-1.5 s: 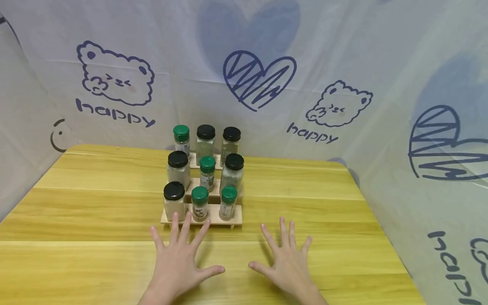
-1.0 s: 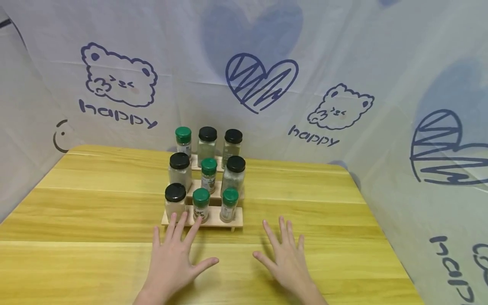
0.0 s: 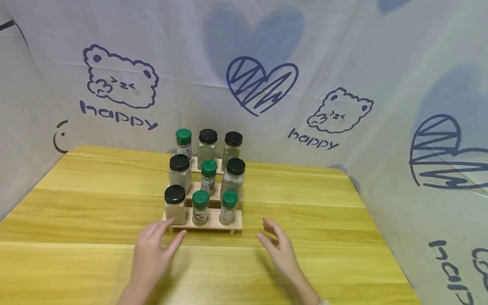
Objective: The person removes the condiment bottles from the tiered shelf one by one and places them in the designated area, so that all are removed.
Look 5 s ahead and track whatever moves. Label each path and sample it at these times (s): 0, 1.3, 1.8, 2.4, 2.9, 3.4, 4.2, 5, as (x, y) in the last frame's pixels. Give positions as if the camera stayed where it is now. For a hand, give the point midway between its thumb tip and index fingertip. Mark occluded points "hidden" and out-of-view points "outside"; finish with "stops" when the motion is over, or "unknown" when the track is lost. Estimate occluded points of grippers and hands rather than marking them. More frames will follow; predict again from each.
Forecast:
small green-capped spice bottle: (228, 208) (228, 208) (228, 208) (228, 208) (228, 208) (228, 208) (230, 208) (245, 209)
left hand: (183, 222) (168, 210) stops
right hand: (258, 223) (251, 221) (250, 221) (246, 218) (240, 206) (233, 201) (231, 201) (247, 198)

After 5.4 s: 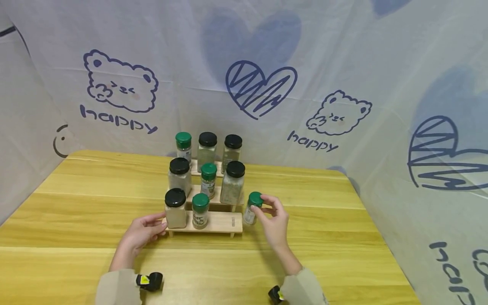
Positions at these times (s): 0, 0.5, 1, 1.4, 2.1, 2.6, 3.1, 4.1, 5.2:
small green-capped spice bottle: (252, 208) (253, 203) (253, 198) (250, 192) stops
right hand: (254, 198) (254, 194) (254, 188) (251, 183) (249, 180) (251, 181) (251, 181) (256, 185) (256, 197)

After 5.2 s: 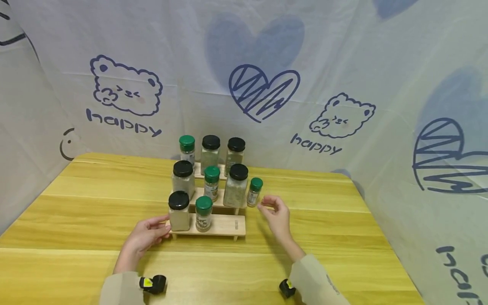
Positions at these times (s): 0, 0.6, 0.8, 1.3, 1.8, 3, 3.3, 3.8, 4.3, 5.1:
small green-capped spice bottle: (203, 213) (203, 213) (203, 213) (203, 213) (203, 213) (203, 214) (203, 214) (204, 214) (207, 214) (219, 215)
right hand: (259, 199) (251, 207) (247, 209) (235, 212) (226, 211) (205, 202) (203, 203) (204, 203) (208, 202) (221, 204)

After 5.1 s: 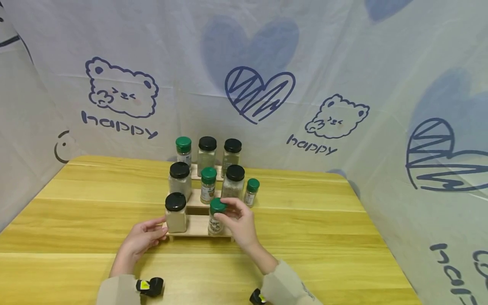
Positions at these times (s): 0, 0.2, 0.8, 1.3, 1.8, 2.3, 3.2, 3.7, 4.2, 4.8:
small green-capped spice bottle: (217, 216) (220, 217) (233, 219) (246, 216) (255, 212) (262, 207) (264, 198) stops
right hand: (218, 205) (222, 205) (235, 206) (247, 204) (256, 201) (262, 198) (265, 188) stops

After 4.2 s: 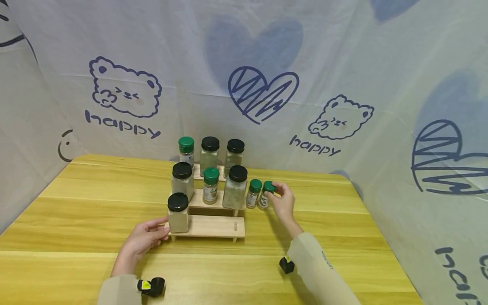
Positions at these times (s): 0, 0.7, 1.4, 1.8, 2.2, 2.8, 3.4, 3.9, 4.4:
right hand: (266, 186) (269, 187) (272, 194) (269, 201) (262, 206) (249, 210) (232, 213) (216, 211) (200, 205)

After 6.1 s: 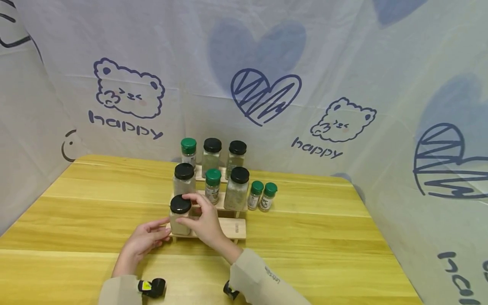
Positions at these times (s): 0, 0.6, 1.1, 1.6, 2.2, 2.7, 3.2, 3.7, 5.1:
black-lidded jar of beige powder: (181, 215) (186, 216) (196, 219) (208, 221) (226, 222) (241, 224) (262, 220) (281, 213) (283, 196)
right hand: (181, 205) (187, 205) (197, 208) (210, 210) (227, 211) (243, 213) (264, 209) (282, 202) (282, 187)

